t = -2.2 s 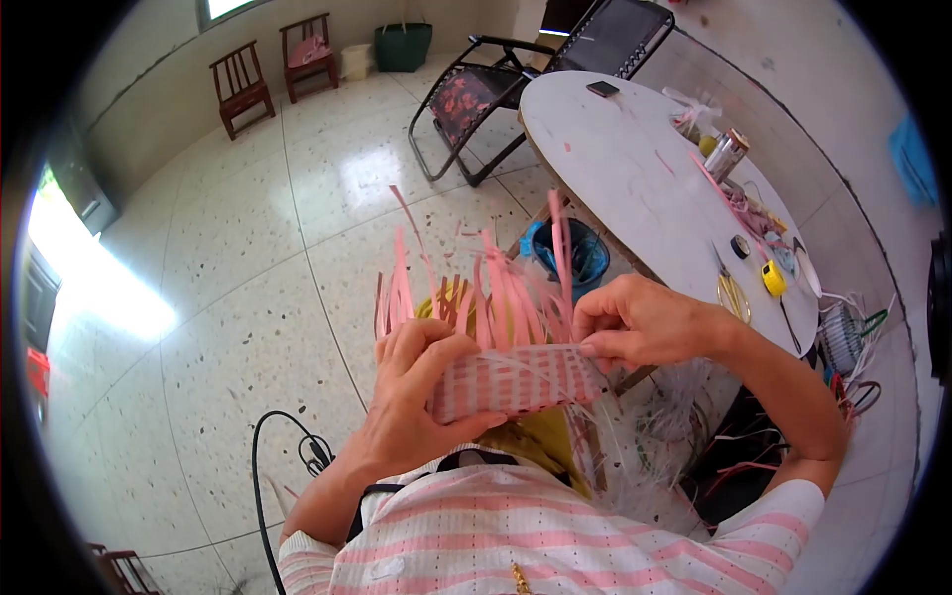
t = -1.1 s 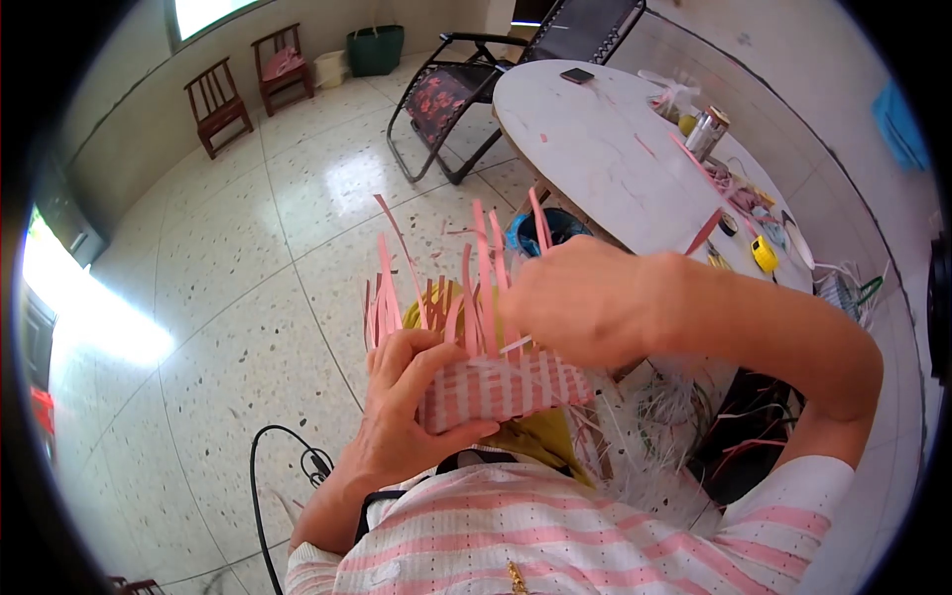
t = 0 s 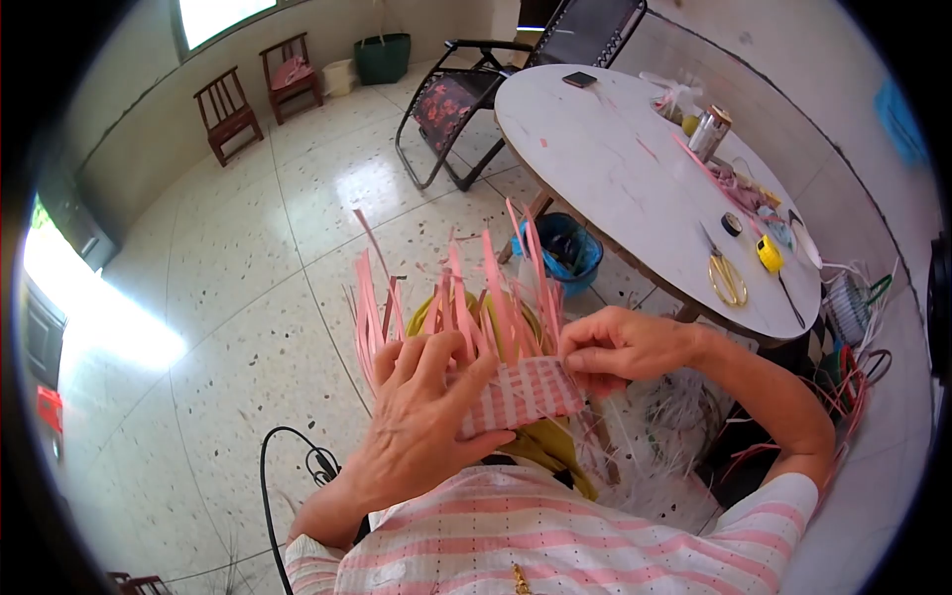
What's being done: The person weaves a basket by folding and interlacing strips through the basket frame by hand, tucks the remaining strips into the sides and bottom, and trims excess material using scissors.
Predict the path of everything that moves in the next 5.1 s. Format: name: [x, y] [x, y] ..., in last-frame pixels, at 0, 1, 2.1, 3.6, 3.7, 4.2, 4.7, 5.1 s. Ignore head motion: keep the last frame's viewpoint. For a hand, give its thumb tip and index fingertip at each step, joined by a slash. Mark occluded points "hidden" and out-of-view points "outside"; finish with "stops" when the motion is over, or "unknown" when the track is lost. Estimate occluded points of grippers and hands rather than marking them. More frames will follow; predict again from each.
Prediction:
pink and white woven basket: [494, 393] [492, 397] [496, 398] [473, 386] [471, 385] [460, 389] [461, 386] [452, 387]
white plastic weaving strip: [550, 360] [544, 348] [566, 346] [486, 352] [480, 350] [484, 357] [482, 350] [461, 352]
left hand: [497, 442]/[495, 364] [492, 445]/[499, 366] [483, 441]/[487, 372] [472, 435]/[462, 346] [470, 436]/[456, 346] [464, 429]/[434, 349] [461, 435]/[426, 353] [455, 435]/[432, 354]
right hand: [568, 369]/[572, 380] [563, 352]/[564, 354] [589, 339]/[586, 332] [519, 427]/[500, 340] [513, 427]/[491, 338] [500, 419]/[491, 348] [537, 410]/[504, 330] [497, 364]/[480, 341]

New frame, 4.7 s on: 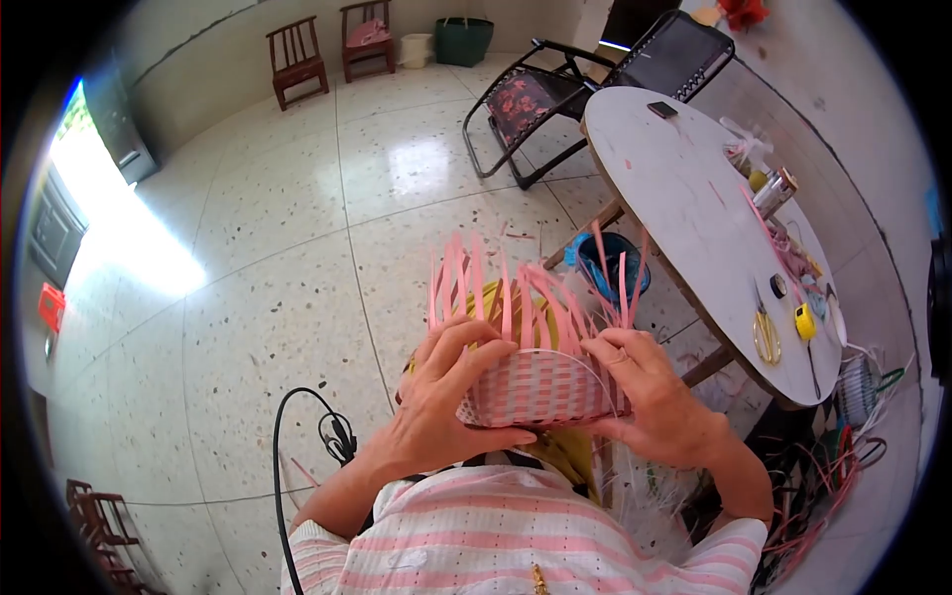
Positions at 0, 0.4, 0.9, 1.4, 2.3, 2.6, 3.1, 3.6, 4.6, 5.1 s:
pink and white woven basket: [535, 387] [531, 386] [527, 390] [544, 395] [548, 393] [542, 394] [541, 403] [550, 404] [558, 405] [561, 405]
white plastic weaving strip: [565, 356] [550, 353] [541, 360] [559, 357] [534, 323] [560, 343] [569, 373] [574, 371] [572, 375] [575, 367]
left hand: [522, 435]/[513, 347] [516, 433]/[520, 350] [510, 434]/[505, 351] [522, 444]/[521, 360] [526, 433]/[529, 352] [517, 431]/[519, 350] [517, 455]/[537, 360] [525, 465]/[557, 362] [541, 441]/[566, 368] [542, 447]/[569, 366]
right hand: [597, 423]/[592, 341] [583, 372]/[572, 347] [568, 373]/[564, 360] [577, 349]/[571, 347] [580, 320]/[565, 310] [581, 336]/[590, 332] [581, 376]/[583, 381] [580, 374]/[582, 378] [582, 378]/[585, 388] [590, 365]/[581, 356]

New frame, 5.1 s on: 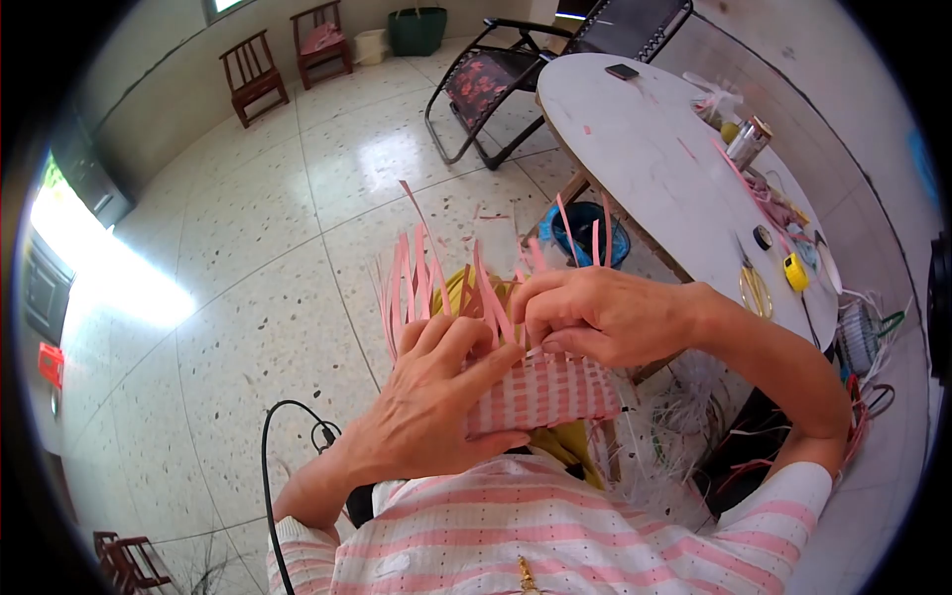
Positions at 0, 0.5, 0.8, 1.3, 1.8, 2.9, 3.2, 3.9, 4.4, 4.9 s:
pink and white woven basket: [524, 393] [527, 394] [511, 380] [509, 372] [524, 379] [523, 377] [522, 379] [514, 363] [518, 381] [517, 380]
white plastic weaving strip: [534, 351] [616, 213] [531, 327] [560, 337] [568, 343] [550, 325] [554, 317] [563, 329] [565, 341] [565, 331]
left hand: [511, 438]/[526, 351] [510, 432]/[529, 342] [501, 424]/[511, 336] [486, 418]/[496, 341] [523, 427]/[536, 341] [520, 429]/[540, 337] [518, 427]/[538, 335] [499, 417]/[512, 325] [535, 429]/[556, 341] [532, 428]/[560, 339]
right hand: [550, 347]/[540, 339] [538, 329]/[529, 331] [558, 323]/[571, 322] [579, 347]/[581, 353] [582, 344]/[581, 346] [570, 316]/[556, 318] [588, 302]/[573, 299] [581, 338]/[579, 352] [579, 341]/[579, 345] [592, 332]/[581, 321]

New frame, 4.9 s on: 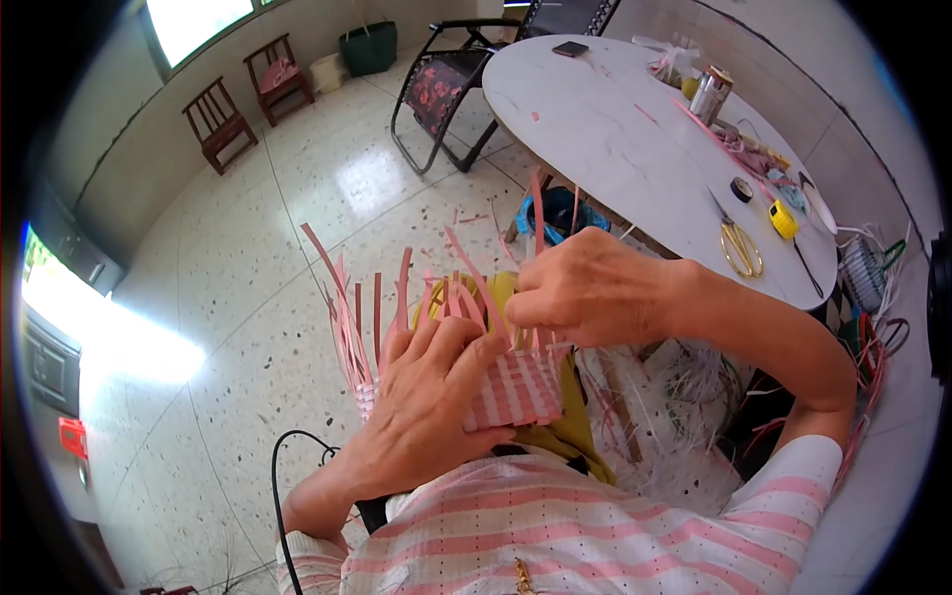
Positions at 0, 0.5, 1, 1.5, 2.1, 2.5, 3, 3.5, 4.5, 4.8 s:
pink and white woven basket: [473, 390] [444, 387] [431, 333] [440, 375] [432, 404] [437, 408] [432, 404] [420, 413] [441, 407] [439, 407]
white plastic weaving strip: [515, 333] [514, 340] [524, 237] [445, 283] [470, 334] [490, 345] [475, 339] [411, 382] [455, 256] [573, 360]
left hand: [501, 434]/[507, 343] [450, 428]/[439, 350] [423, 391]/[353, 314] [425, 420]/[376, 340] [427, 448]/[400, 374] [428, 451]/[402, 386] [427, 444]/[389, 383] stops
right hand: [544, 329]/[530, 320] [531, 353]/[535, 358] [520, 372]/[488, 291] [495, 401]/[476, 333] [469, 436]/[434, 376] [480, 432]/[447, 370] [473, 427]/[444, 375] [426, 386]/[419, 371] [402, 351]/[400, 341] [438, 372]/[453, 370]

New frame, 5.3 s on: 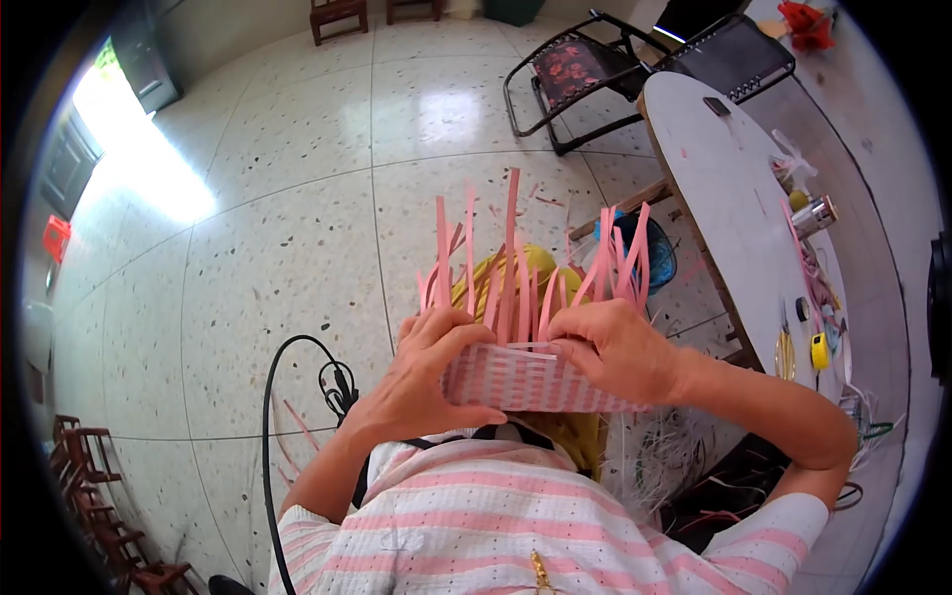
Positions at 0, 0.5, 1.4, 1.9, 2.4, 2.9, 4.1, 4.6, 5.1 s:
pink and white woven basket: [538, 376] [545, 377] [548, 373] [562, 382] [563, 384] [567, 380] [570, 377] [571, 378] [553, 394]
white plastic weaving strip: [535, 345] [665, 272] [576, 353] [579, 356] [572, 353] [610, 362] [649, 333] [623, 360] [690, 371]
left hand: [494, 415]/[493, 342] [496, 413]/[494, 337] [499, 406]/[500, 338] [525, 417]/[540, 349] [525, 417]/[539, 349] [524, 406]/[538, 344] [516, 406]/[532, 347] [522, 405]/[534, 343] [526, 421]/[542, 361]
right hand: [559, 347]/[558, 344] [554, 336]/[540, 325] [593, 359]/[590, 364] [608, 356]/[597, 347] [603, 345]/[604, 341] [627, 368]/[630, 383] [666, 364]/[665, 367] [635, 377]/[640, 331] [563, 432]/[575, 358]

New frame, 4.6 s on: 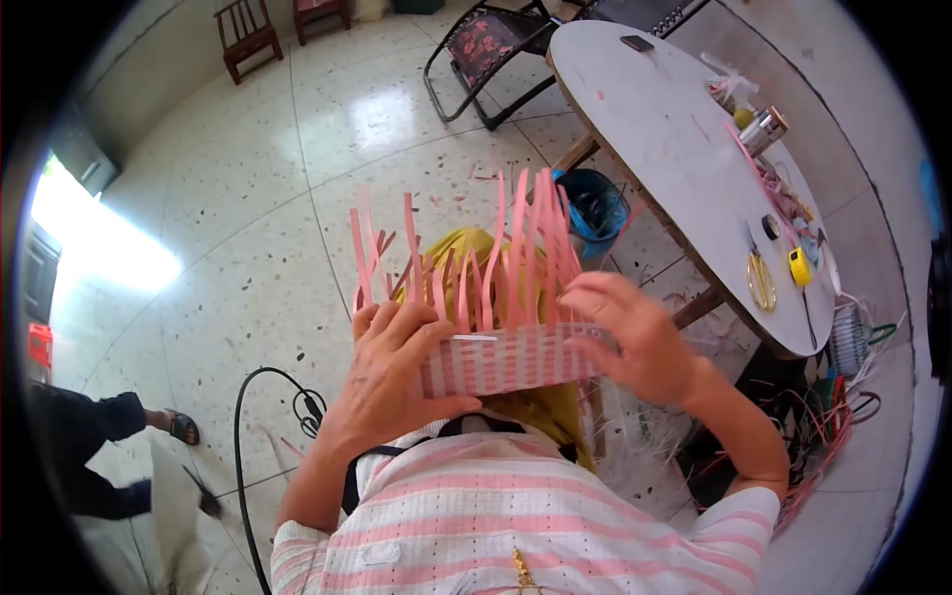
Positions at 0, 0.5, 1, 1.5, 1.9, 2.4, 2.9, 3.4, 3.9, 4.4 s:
pink and white woven basket: [506, 360] [492, 380] [483, 377] [483, 382] [492, 373] [501, 375] [511, 371] [512, 377] [510, 375] [485, 363]
white plastic weaving strip: [558, 329] [642, 323] [590, 275] [615, 305] [617, 306] [619, 307] [678, 302] [633, 312] [669, 338] [667, 337]
left hand: [463, 398]/[455, 333] [472, 413]/[466, 349] [467, 410]/[461, 349] [472, 415]/[465, 352] [468, 410]/[462, 348] [471, 411]/[467, 350] [468, 407]/[462, 350] [472, 411]/[468, 352] [470, 411]/[465, 350] [448, 412]/[428, 314]
right hand: [577, 343]/[568, 294] [515, 415]/[510, 337] [513, 414]/[511, 357] [496, 418]/[488, 348] [523, 395]/[524, 306] [537, 409]/[541, 334] [562, 390]/[576, 299] [561, 410]/[563, 353] [572, 405]/[571, 337] [570, 395]/[577, 320]

